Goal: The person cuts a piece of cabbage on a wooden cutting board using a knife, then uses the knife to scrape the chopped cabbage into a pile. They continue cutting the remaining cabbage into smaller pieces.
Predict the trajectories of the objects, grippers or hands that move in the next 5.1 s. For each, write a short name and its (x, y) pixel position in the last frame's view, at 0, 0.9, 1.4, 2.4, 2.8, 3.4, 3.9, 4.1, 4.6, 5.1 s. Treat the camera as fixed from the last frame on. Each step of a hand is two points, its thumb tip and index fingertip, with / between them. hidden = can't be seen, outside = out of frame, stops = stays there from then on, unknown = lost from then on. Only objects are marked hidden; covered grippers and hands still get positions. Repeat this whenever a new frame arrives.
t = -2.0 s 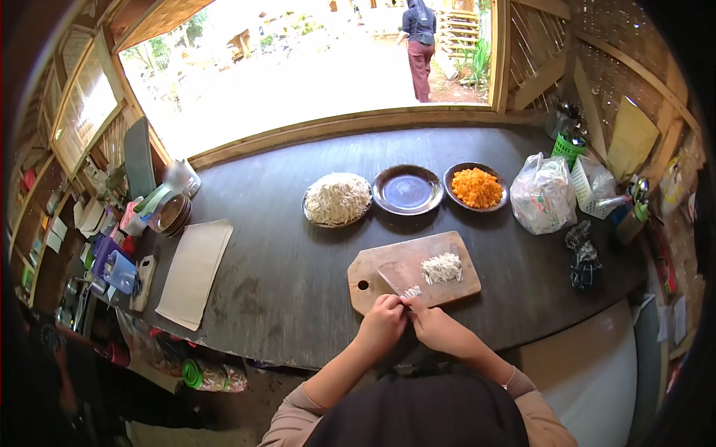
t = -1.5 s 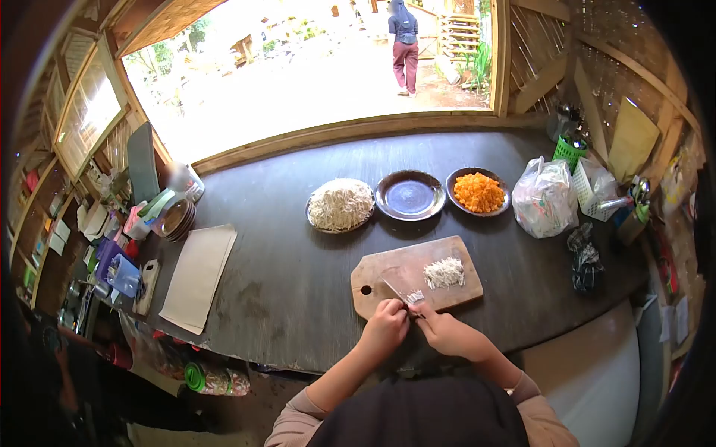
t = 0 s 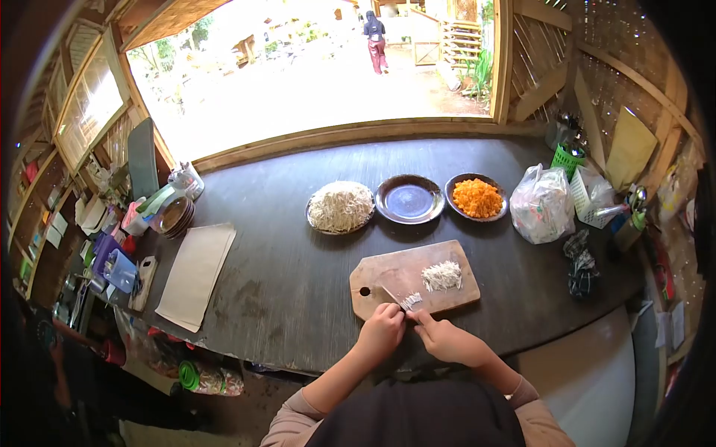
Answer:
left hand: (403, 321)/(402, 315) (401, 322)/(400, 317) (402, 322)/(400, 318) (397, 325)/(397, 317) (394, 327)/(397, 319) stops

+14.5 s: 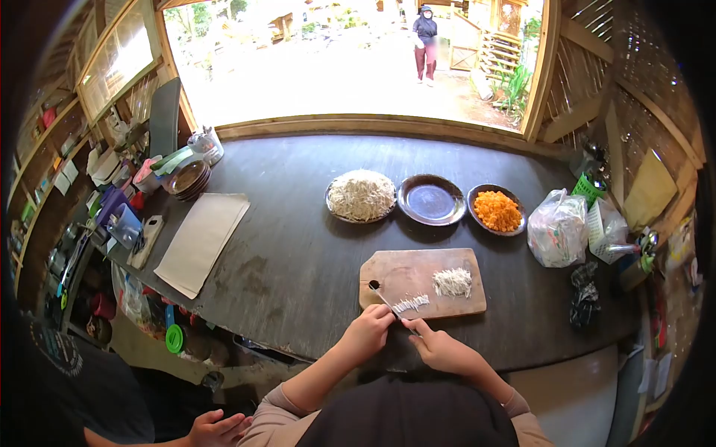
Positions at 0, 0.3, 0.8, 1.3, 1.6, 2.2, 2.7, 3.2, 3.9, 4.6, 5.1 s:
green-handled knife: (395, 313) (392, 309) (395, 314) (389, 307) (389, 307) (390, 311) (391, 312) (388, 311) (387, 310) (424, 312) (442, 305)
right hand: (412, 336)/(406, 318) (407, 331)/(403, 315) (410, 335)/(405, 320) (404, 329)/(400, 313) (406, 333)/(402, 317) (410, 335)/(405, 319) (408, 333)/(403, 316) (405, 334)/(401, 319) (404, 336)/(400, 319) (430, 339)/(426, 315) (448, 326)/(447, 308)

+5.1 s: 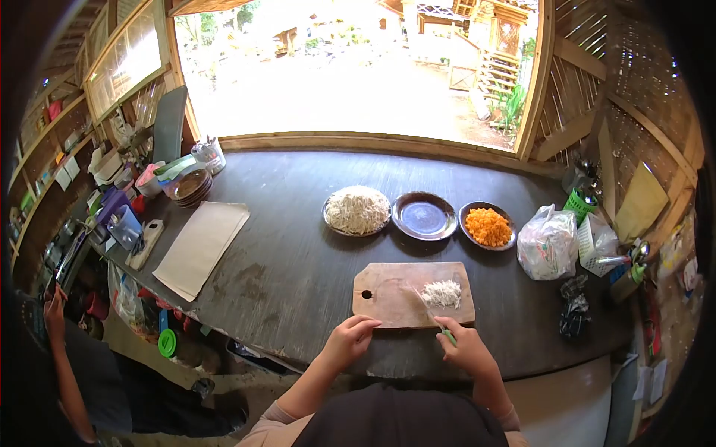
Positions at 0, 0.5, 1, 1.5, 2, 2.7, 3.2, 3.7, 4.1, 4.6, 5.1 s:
green-handled knife: (432, 313) (414, 340) (430, 317) (428, 316) (432, 314) (466, 313) (472, 319) (456, 320) (457, 318) (453, 318) (433, 311)
left hand: (371, 328)/(378, 321) (366, 320)/(372, 312) (366, 323)/(373, 314) (366, 324)/(372, 317) (369, 323)/(372, 316) (369, 322)/(374, 316) (398, 324)/(405, 318) (430, 307)/(440, 284) (428, 305)/(435, 282) (418, 288)/(424, 277) (403, 309)/(405, 304)
right hand: (437, 333)/(436, 316) (434, 359)/(428, 343) (441, 343)/(442, 326) (436, 341)/(437, 329) (438, 333)/(439, 321) (471, 321)/(468, 310) (469, 327)/(473, 310) (454, 333)/(460, 314) (453, 331)/(460, 310) (453, 329)/(458, 308) (438, 338)/(440, 316)

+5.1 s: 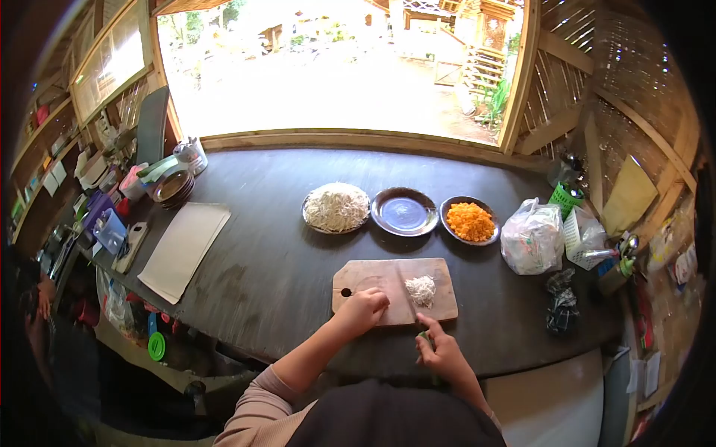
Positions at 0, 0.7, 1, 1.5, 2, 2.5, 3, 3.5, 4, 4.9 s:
green-handled knife: (413, 308) (390, 318) (391, 322) (391, 323) (388, 318) (390, 322) (391, 324) (390, 319) (389, 318) (392, 323)
left hand: (383, 307)/(385, 302) (376, 323)/(377, 313) (378, 327)/(377, 316) stops
right hand: (419, 337)/(421, 314) (404, 344)/(399, 326) stops

